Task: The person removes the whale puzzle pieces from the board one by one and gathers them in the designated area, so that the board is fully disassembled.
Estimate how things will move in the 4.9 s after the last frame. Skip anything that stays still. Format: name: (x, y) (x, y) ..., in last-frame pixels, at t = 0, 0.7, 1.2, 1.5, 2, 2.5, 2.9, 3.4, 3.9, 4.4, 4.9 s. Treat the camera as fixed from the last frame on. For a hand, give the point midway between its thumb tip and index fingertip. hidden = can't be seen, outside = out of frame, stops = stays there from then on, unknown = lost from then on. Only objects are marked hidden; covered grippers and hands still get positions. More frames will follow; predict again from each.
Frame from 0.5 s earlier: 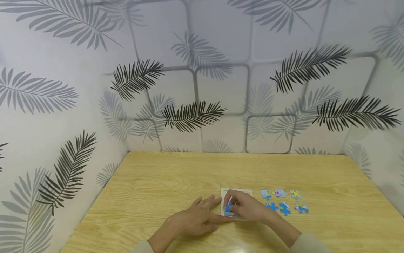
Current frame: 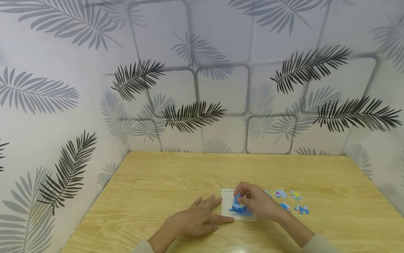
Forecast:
blue whale puzzle corner piece: (237, 200) (264, 210) (273, 220) (273, 221) stops
blue whale puzzle edge piece: (237, 210) (237, 210) (237, 210) (237, 210) (237, 210) (238, 210) (238, 211) (238, 211) (242, 212) (254, 212) (276, 217)
right hand: (234, 193) (259, 201) (267, 210) (265, 210) (250, 201) (237, 204) (234, 204) (233, 202) (237, 204) (251, 201) (271, 206)

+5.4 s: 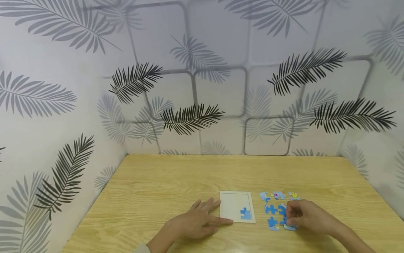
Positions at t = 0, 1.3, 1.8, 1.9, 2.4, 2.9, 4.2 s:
light blue whale puzzle corner piece: (246, 214) (246, 214) (245, 214) (245, 214) (245, 214) (245, 213) (304, 220)
right hand: (281, 213) (254, 205) (241, 209) (240, 209) (239, 207) (239, 205) (294, 208)

